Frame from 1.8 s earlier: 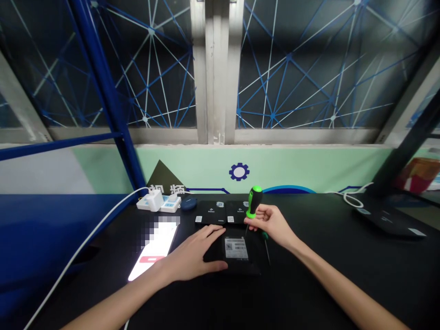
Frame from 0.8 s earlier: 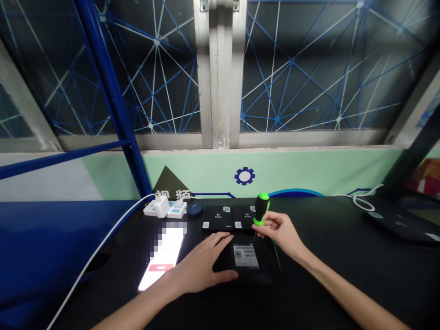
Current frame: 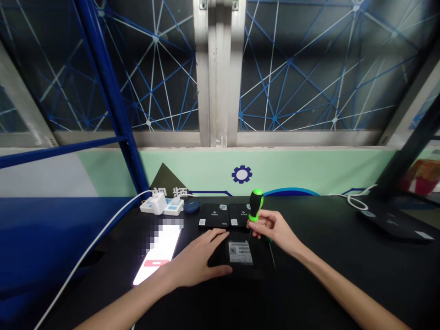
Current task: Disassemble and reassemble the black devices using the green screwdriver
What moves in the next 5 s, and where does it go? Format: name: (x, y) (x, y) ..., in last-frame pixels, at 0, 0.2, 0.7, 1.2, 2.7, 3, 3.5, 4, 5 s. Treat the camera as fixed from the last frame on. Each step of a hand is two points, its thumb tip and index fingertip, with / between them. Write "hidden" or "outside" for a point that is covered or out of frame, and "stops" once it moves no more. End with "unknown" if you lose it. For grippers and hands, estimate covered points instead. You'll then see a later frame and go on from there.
green and black screwdriver: (255, 208) (257, 207) (256, 206) (257, 209) (254, 203) (253, 208) (252, 203) (256, 205) (276, 200)
right hand: (249, 227)/(249, 225) (247, 225)/(250, 223) (248, 223)/(248, 225) (248, 224)/(249, 224) (250, 220)/(248, 221) (248, 227)/(253, 222) (251, 219)/(248, 222) (250, 222)/(251, 222) (262, 208)/(259, 208)

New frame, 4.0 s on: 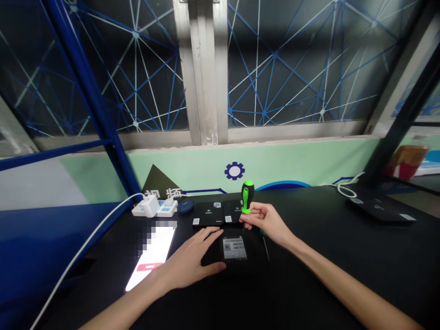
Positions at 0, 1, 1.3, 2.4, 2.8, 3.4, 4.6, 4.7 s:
green and black screwdriver: (247, 201) (266, 194) (272, 208) (271, 211) (274, 209) (275, 207) (253, 208) (251, 208)
black device with white barcode label: (234, 251) (234, 251) (234, 251) (235, 259) (232, 276) (232, 265) (235, 261) (235, 261)
left hand: (225, 266)/(227, 231) (225, 268)/(226, 231) (224, 274)/(221, 226) (228, 283)/(224, 227) (226, 273)/(227, 240) (223, 281)/(221, 239) (227, 283)/(222, 233) (227, 284)/(224, 234)
right hand: (241, 218)/(243, 218) (252, 203)/(250, 204) (256, 198)/(252, 215) (251, 208)/(254, 218) (253, 204)/(258, 216) (256, 200)/(264, 221) (238, 225)/(243, 217) (239, 225)/(242, 217)

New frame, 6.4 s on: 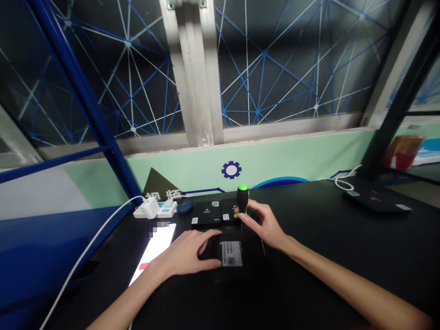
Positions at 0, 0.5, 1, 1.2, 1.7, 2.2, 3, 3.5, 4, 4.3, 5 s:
right hand: (240, 215)/(236, 214) (239, 216)/(236, 208) (239, 214)/(235, 211) (238, 215)/(237, 208) (236, 214)/(236, 207) (237, 214)/(235, 210) (241, 212)/(236, 206) (240, 213)/(238, 206) (239, 212)/(238, 204) (239, 213)/(237, 203) (239, 213)/(241, 205)

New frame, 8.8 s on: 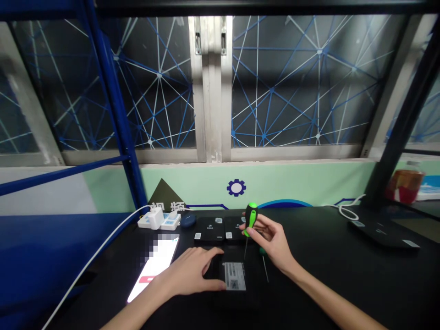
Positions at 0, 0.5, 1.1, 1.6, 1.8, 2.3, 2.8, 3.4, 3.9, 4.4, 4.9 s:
green and black screwdriver: (250, 221) (251, 221) (251, 219) (248, 222) (253, 222) (251, 221) (254, 222) (249, 224) (246, 223) (248, 216) (271, 227)
left hand: (226, 290)/(224, 255) (227, 289)/(224, 255) (227, 289)/(224, 255) (227, 288)/(224, 255) (227, 289)/(225, 255) (227, 288)/(225, 255) (226, 289)/(225, 255) (226, 288)/(225, 256) (221, 269)/(221, 261) (218, 265)/(201, 271) (221, 262)/(210, 270)
right hand: (246, 230)/(244, 218) (245, 230)/(243, 218) (247, 228)/(247, 221) (246, 230)/(244, 220) (245, 231)/(242, 223) (245, 231)/(241, 226) (239, 242)/(241, 242) (240, 247)/(242, 250) (241, 248)/(246, 242) (245, 238)/(246, 238) (256, 217)/(254, 231)

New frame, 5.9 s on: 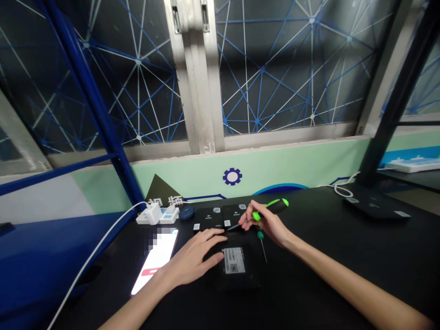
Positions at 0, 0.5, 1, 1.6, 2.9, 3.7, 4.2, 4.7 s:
green and black screwdriver: (265, 212) (269, 210) (268, 214) (269, 217) (246, 217) stops
black device with white barcode label: (234, 263) (233, 277) (237, 272) (236, 266) (234, 262) stops
left hand: (223, 254)/(231, 240) (223, 264)/(228, 243) (227, 272)/(221, 251) (227, 265)/(222, 247) (225, 259)/(219, 244) stops
right hand: (253, 200)/(251, 219) (254, 198)/(255, 219) (251, 204)/(257, 229) (251, 208)/(256, 233) (242, 239)/(248, 237) (242, 241)/(244, 233) (242, 241)/(243, 237) (242, 241)/(241, 238)

